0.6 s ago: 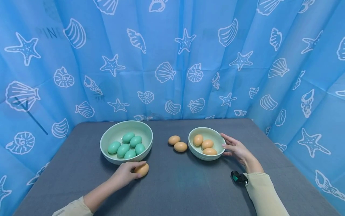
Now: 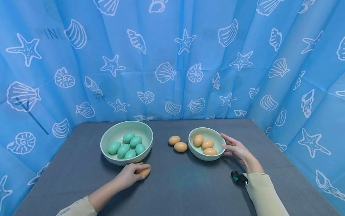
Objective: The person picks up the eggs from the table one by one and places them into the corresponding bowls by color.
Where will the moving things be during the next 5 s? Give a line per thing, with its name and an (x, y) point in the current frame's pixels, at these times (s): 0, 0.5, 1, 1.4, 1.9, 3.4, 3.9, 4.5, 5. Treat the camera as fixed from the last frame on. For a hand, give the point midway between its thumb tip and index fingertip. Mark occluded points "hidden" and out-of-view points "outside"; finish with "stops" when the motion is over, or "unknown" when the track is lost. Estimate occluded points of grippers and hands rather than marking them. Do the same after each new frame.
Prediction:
brown egg: (144, 172) (144, 171) (148, 168) (150, 165) (154, 162) (169, 154) (173, 152) (178, 150) (184, 148)
left hand: (152, 173) (153, 171) (156, 167) (158, 165) (161, 162) (175, 153) (180, 150) (185, 147) (190, 147)

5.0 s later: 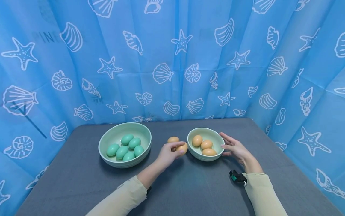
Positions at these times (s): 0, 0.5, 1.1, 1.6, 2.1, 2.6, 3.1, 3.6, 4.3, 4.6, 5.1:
brown egg: (182, 149) (188, 147) (194, 145) (207, 147) (213, 149) stops
left hand: (188, 147) (195, 146) (201, 143) (215, 146) (222, 150) (220, 148) (220, 149) (218, 150) (206, 142) (196, 139) (183, 137)

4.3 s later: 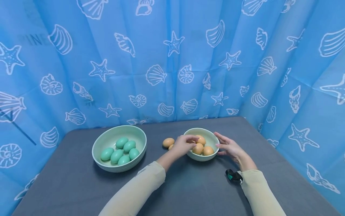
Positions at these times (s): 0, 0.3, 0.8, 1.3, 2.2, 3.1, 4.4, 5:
left hand: (201, 142) (191, 139) (178, 138) (174, 140) (173, 139) (171, 137) (171, 136) (175, 137)

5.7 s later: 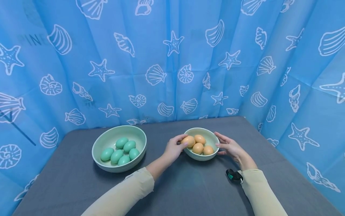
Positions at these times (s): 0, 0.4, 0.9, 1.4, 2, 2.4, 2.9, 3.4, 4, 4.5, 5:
brown egg: (188, 142) (198, 144) (204, 150) stops
left hand: (191, 139) (202, 142) (208, 147) (208, 150) (205, 147) (199, 142) (188, 141) (185, 143) (183, 144) (182, 145) (181, 147)

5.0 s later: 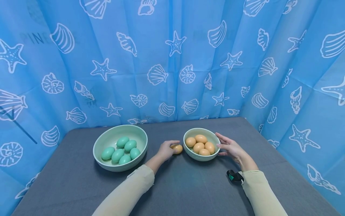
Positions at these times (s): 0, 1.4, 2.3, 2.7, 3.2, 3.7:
brown egg: (177, 149) (176, 147) (182, 143) (189, 144) (198, 148) (197, 150)
left hand: (182, 147) (182, 144) (186, 141) (194, 143) (201, 149) (199, 148)

